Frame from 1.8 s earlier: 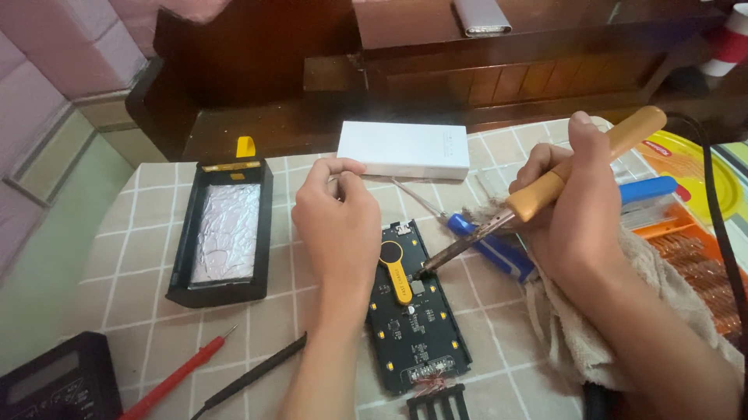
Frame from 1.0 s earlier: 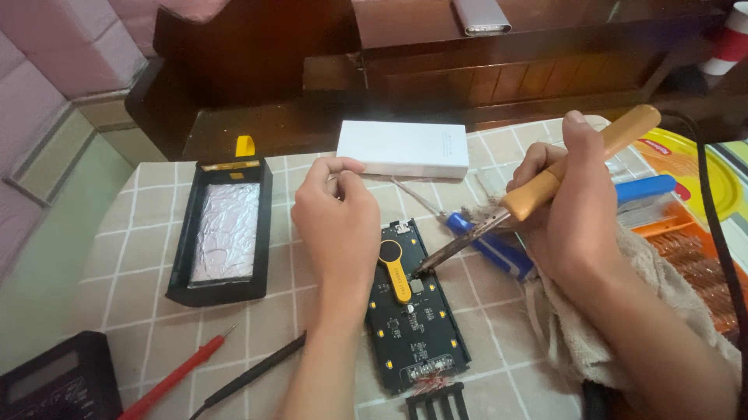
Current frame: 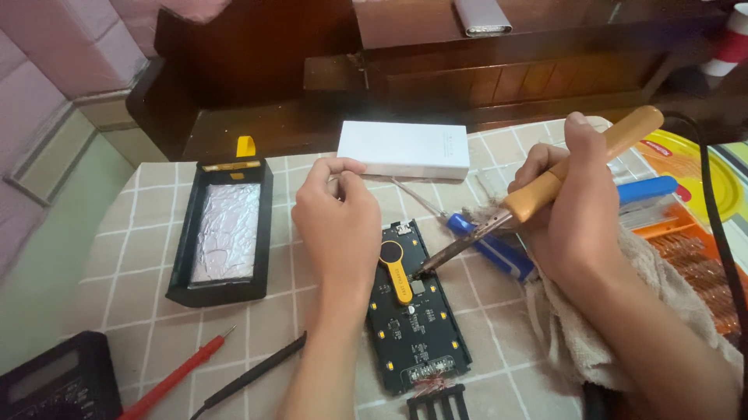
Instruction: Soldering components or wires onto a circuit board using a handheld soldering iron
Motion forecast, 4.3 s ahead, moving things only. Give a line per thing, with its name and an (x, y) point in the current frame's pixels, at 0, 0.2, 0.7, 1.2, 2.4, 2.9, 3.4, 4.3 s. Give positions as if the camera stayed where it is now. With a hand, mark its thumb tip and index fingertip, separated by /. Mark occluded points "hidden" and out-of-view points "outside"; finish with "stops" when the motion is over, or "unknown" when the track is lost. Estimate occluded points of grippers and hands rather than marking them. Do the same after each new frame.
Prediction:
right hand: (572, 120)/(532, 187) (574, 119)/(533, 185) (574, 119)/(532, 185) (576, 118)/(533, 187) (585, 117)/(550, 191) (574, 121)/(547, 182) (565, 125)/(535, 180) (555, 128)/(534, 170)

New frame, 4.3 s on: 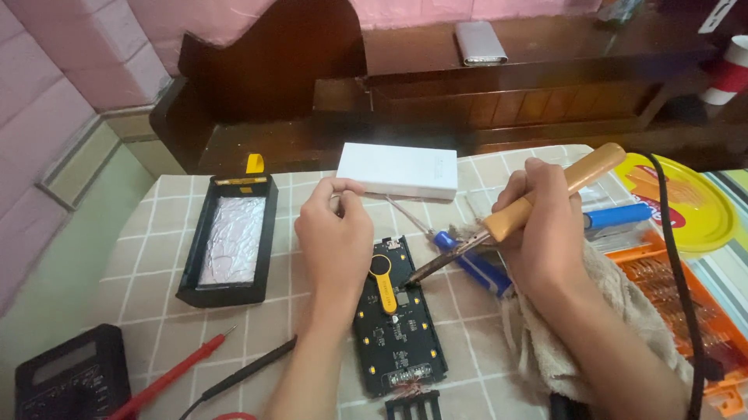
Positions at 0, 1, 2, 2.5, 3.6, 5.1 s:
right hand: (530, 159)/(512, 195) (532, 158)/(501, 205) (533, 156)/(504, 208) (536, 154)/(508, 208) (539, 153)/(509, 206) (538, 161)/(514, 214)

